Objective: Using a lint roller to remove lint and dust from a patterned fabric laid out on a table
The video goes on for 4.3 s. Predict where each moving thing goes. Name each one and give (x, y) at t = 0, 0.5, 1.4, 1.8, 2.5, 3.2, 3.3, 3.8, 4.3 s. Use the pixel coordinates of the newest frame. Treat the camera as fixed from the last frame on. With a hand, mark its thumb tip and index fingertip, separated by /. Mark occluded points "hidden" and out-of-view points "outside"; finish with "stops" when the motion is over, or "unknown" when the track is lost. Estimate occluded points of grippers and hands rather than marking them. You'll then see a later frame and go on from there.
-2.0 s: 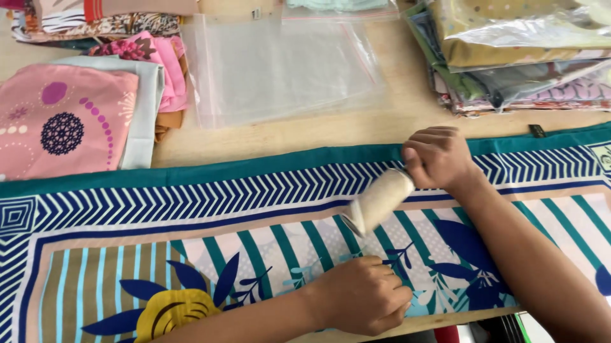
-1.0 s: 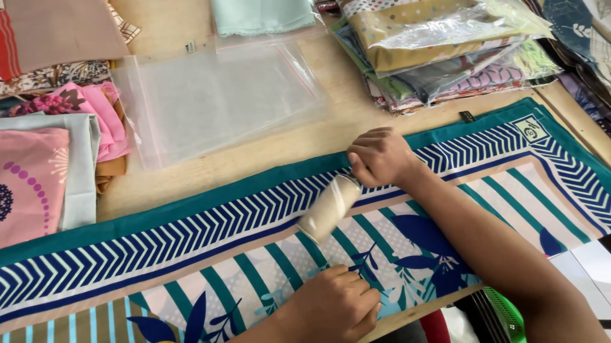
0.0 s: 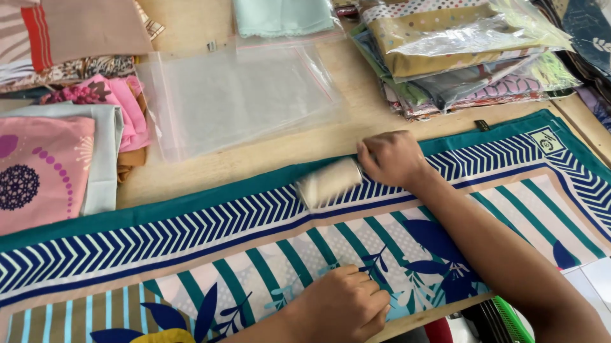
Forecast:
lint roller with beige roll: (332, 182) (347, 197) (343, 182) (334, 192) (283, 185) (282, 157) (285, 192) (286, 157) (288, 164)
left hand: (389, 308)/(369, 311) (389, 306)/(368, 311) (386, 306)/(366, 309) (384, 306)/(365, 310) (382, 307)/(363, 310) (384, 306)/(364, 310) (384, 307)/(363, 311) (384, 305)/(362, 313) (369, 283)/(355, 297)
right hand: (359, 146)/(372, 158) (367, 147)/(383, 160) (369, 137)/(379, 155) (359, 153)/(366, 162) (317, 187)/(318, 167) (317, 165)/(322, 151) (321, 192)/(321, 172) (319, 166)/(326, 151) (318, 168)/(327, 158)

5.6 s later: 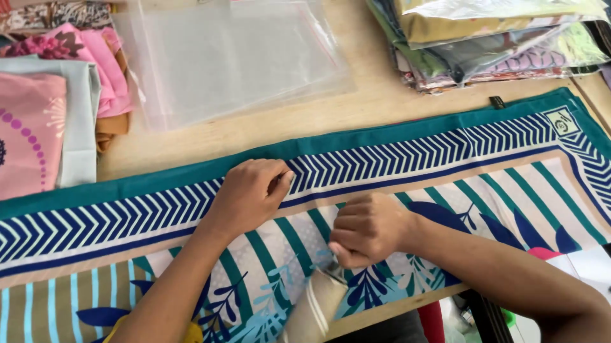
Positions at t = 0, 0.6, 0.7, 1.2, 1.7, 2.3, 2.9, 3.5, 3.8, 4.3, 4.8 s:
lint roller with beige roll: (315, 305) (283, 252) (289, 286) (329, 309) (301, 286) (296, 245) (313, 320) (310, 272) (308, 311) (315, 312) (295, 255)
right hand: (328, 249)/(346, 245) (327, 225)/(343, 225) (321, 251)/(330, 244) (328, 264)/(343, 256) (323, 233)/(346, 233) (328, 210)/(350, 218) (321, 265)/(344, 259) (338, 219)/(360, 224) (319, 252)/(345, 249) (328, 251)/(350, 247) (331, 215)/(349, 219)

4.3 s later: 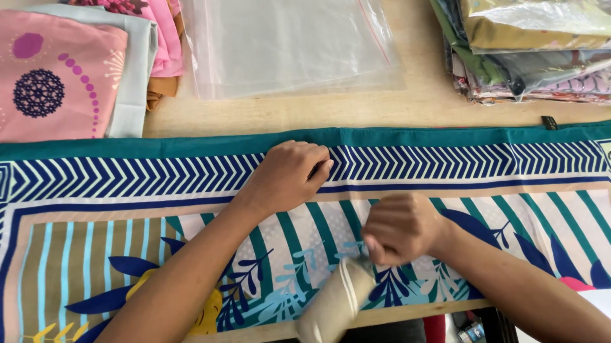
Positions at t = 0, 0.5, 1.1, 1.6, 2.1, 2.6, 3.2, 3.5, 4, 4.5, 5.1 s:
lint roller with beige roll: (338, 300) (325, 242) (341, 299) (347, 298) (330, 241) (332, 266) (336, 278) (336, 271) (335, 284) (332, 269) (326, 277)
right hand: (361, 242)/(380, 243) (369, 207)/(383, 215) (363, 245)/(382, 242) (375, 239)/(392, 241) (372, 201)/(388, 215) (364, 222)/(382, 227) (367, 227)/(385, 233) (365, 223)/(383, 228) (359, 230)/(375, 235) (369, 216)/(389, 228) (360, 236)/(375, 236)

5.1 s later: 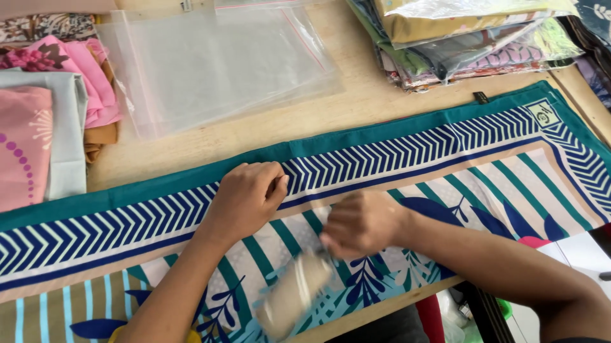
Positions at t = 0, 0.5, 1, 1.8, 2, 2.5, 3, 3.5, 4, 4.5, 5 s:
lint roller with beige roll: (296, 293) (311, 318) (307, 311) (308, 320) (293, 238) (287, 258) (286, 276) (296, 299) (299, 312) stops
right hand: (321, 245)/(339, 240) (320, 268)/(340, 258) (326, 250)/(348, 246) (321, 262)/(337, 260) (324, 207)/(344, 218) (315, 222)/(338, 228) (312, 232)/(337, 233) (314, 245)/(337, 243) (314, 253)/(336, 251) stops

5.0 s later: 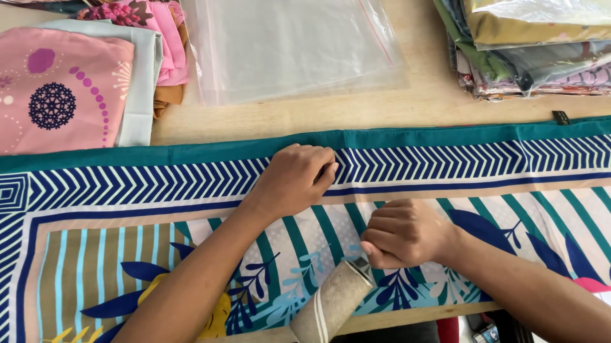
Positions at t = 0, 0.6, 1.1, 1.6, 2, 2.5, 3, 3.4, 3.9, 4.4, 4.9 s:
lint roller with beige roll: (334, 301) (328, 246) (325, 239) (328, 269) (335, 239) (325, 249) (324, 260) (329, 234) (326, 247) (330, 260) (331, 291)
right hand: (359, 245)/(378, 248) (370, 212)/(386, 222) (371, 208)/(382, 215) (365, 225)/(385, 233) (375, 201)/(398, 216) (365, 216)/(386, 226) (359, 220)/(380, 234) (371, 205)/(396, 221) (364, 214)/(388, 227) (363, 219)/(375, 228) (355, 243)/(370, 244)

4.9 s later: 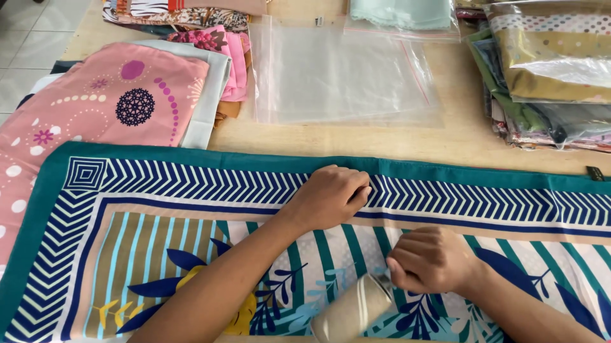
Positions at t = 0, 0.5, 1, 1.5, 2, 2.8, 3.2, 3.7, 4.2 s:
lint roller with beige roll: (354, 309) (360, 307) (362, 280) (359, 248) (355, 288) (355, 278) (357, 278) (359, 295) (362, 283)
right hand: (383, 265)/(396, 269) (389, 262)/(401, 270) (401, 240)/(412, 254) (400, 224)/(412, 239) (390, 248)/(402, 260) (395, 244)/(403, 255) (394, 242)/(402, 255) (389, 247)/(409, 260) (399, 232)/(420, 255)

